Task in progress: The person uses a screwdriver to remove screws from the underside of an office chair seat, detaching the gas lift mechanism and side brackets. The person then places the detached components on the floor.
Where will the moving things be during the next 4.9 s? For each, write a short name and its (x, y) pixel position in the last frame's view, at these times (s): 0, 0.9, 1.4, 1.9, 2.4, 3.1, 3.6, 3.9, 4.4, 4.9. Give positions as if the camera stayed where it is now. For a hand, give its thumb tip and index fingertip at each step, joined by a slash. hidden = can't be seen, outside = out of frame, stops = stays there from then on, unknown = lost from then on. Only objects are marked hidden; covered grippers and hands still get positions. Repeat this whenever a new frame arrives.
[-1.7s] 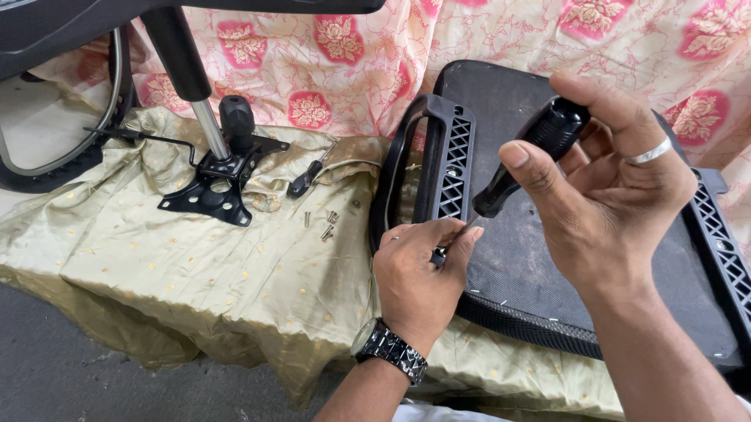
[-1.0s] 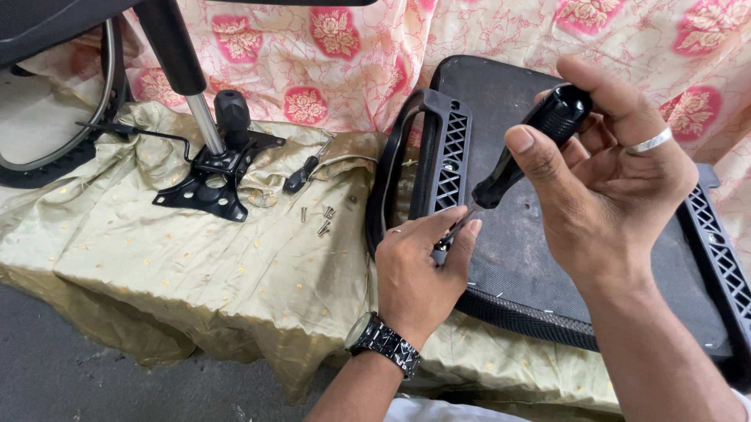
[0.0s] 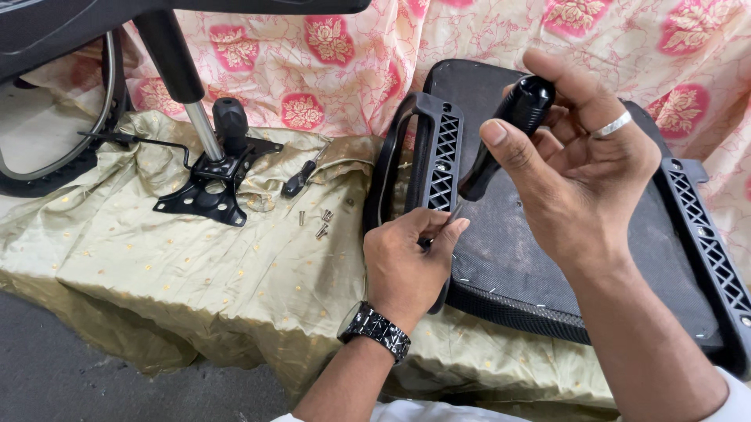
large black-handled screwdriver: (485, 168) (495, 169) (507, 174) (511, 178) (491, 173) (493, 161) (506, 166) stops
left hand: (463, 220)/(449, 223) (459, 224)/(451, 216) (467, 224)/(459, 219) (472, 223)/(457, 217) (471, 220)/(454, 219) (472, 214)/(453, 214) (474, 219)/(457, 218) (475, 214)/(464, 213) (477, 213)/(465, 210) (484, 211)/(466, 208)
right hand: (495, 126)/(533, 60) (513, 123)/(545, 54) (517, 132)/(544, 63) (523, 133)/(542, 72) (500, 128)/(526, 71) (499, 110)/(524, 58) (510, 121)/(533, 60) (511, 123)/(537, 66) (515, 121)/(538, 61) (512, 118)/(537, 60)

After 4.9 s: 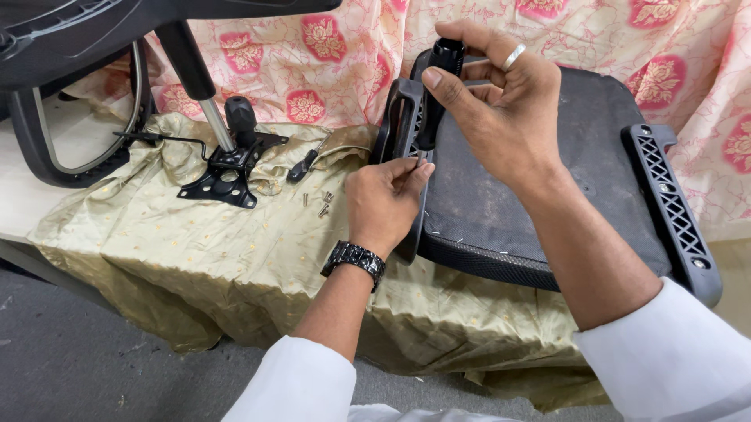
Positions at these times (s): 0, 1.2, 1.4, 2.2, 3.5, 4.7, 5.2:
left hand: (432, 165)/(421, 166) (435, 169)/(415, 166) (433, 163)/(427, 157) (431, 172)/(417, 170) (428, 175)/(418, 169) (417, 201)/(410, 193) (419, 201)/(408, 197)
right hand: (429, 77)/(443, 29) (431, 72)/(443, 25) (433, 71)/(444, 24) (439, 67)/(457, 27) (436, 73)/(455, 23) (464, 64)/(468, 33) (462, 65)/(467, 36)

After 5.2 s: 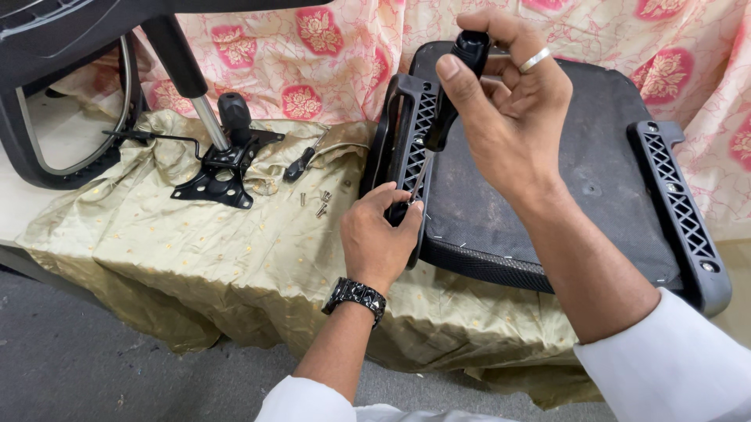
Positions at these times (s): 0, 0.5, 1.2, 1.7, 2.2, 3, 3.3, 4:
large black-handled screwdriver: (441, 124) (447, 122) (534, 117) (500, 181) (497, 187) stops
left hand: (417, 205)/(406, 200) (419, 198)/(402, 202) (421, 197)/(405, 198) (421, 185)/(401, 189) (431, 181)/(395, 183) (431, 180)/(387, 195) (428, 188)/(408, 186) (425, 193)/(406, 187)
right hand: (460, 63)/(466, 31) (466, 64)/(475, 15) (590, 56)/(618, 21) (527, 138)/(527, 125) (520, 142)/(514, 128) stops

